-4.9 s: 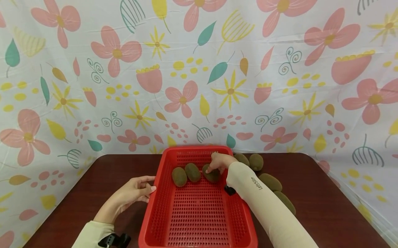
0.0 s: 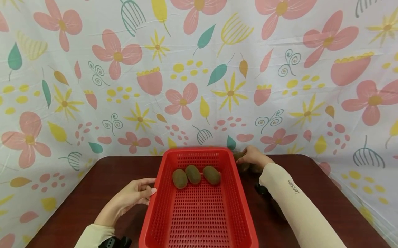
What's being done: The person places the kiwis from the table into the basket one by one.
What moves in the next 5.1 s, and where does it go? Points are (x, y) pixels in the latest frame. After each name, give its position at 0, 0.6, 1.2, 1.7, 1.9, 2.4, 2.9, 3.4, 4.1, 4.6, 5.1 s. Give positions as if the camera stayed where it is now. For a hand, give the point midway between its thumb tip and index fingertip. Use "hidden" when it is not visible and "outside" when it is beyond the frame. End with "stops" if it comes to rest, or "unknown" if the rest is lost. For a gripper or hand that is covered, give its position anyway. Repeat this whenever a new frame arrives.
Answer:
brown kiwi: (242, 162) (245, 158) (244, 149) (233, 143) (225, 142) (206, 151) (187, 165) (179, 180) (176, 196) (177, 198) (179, 199)
right hand: (246, 161) (251, 157) (250, 149) (239, 145) (232, 144) (210, 151) (195, 165) (185, 177) (184, 195) stops

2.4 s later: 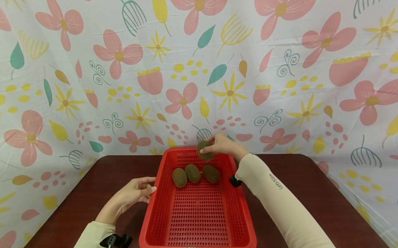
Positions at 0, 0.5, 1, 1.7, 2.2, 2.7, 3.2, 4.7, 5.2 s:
brown kiwi: (206, 150) (187, 164) (179, 179) (176, 194) (177, 196) stops
right hand: (210, 150) (195, 164) (185, 176) (184, 193) (182, 195) (182, 194) (183, 190) (232, 146) (262, 153)

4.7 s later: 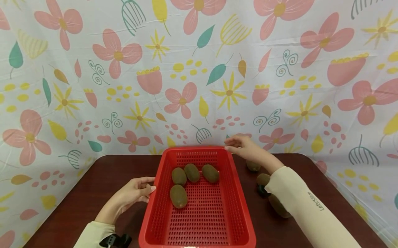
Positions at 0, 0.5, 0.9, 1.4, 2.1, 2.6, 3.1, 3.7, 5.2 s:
long brown kiwi: (279, 206) (279, 206) (279, 206) (279, 206) (278, 206) (277, 208) (276, 204) (269, 189) (222, 157)
right hand: (232, 146) (261, 152) (276, 163) (283, 180) (282, 196) (282, 202) (280, 198) (274, 184) (229, 153)

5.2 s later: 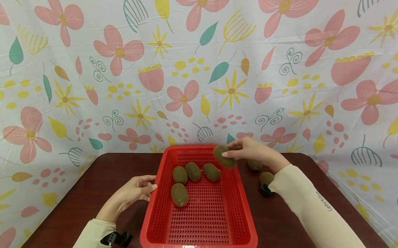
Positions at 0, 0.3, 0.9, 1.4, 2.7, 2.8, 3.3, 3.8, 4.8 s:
long brown kiwi: (224, 156) (209, 156) (192, 165) (192, 176) (193, 188) stops
right hand: (231, 152) (215, 151) (198, 159) (198, 176) (198, 183) (198, 183) (201, 181) (207, 167) (248, 159)

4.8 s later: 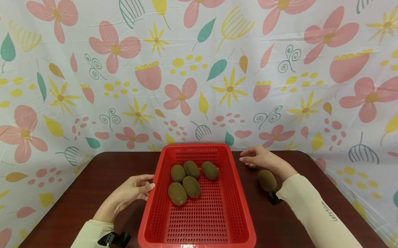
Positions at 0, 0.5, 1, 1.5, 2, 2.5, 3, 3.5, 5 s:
brown kiwi: (267, 180) (267, 180) (267, 180) (267, 181) (266, 181) (264, 179) (260, 174) (258, 165) (220, 151)
right hand: (246, 158) (266, 162) (272, 172) (273, 175) (272, 179) (270, 177) (267, 172) (265, 163) (226, 148)

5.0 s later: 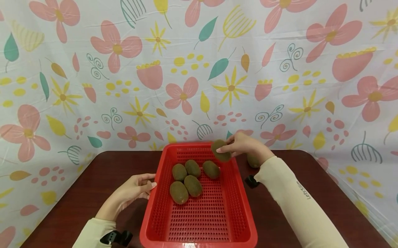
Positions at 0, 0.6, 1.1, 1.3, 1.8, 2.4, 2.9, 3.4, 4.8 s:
brown kiwi: (221, 150) (207, 162) (204, 172) (205, 175) (206, 177) (208, 180) stops
right hand: (227, 148) (214, 163) (212, 170) (211, 172) (210, 171) (211, 175) (212, 174) (212, 174) (255, 146)

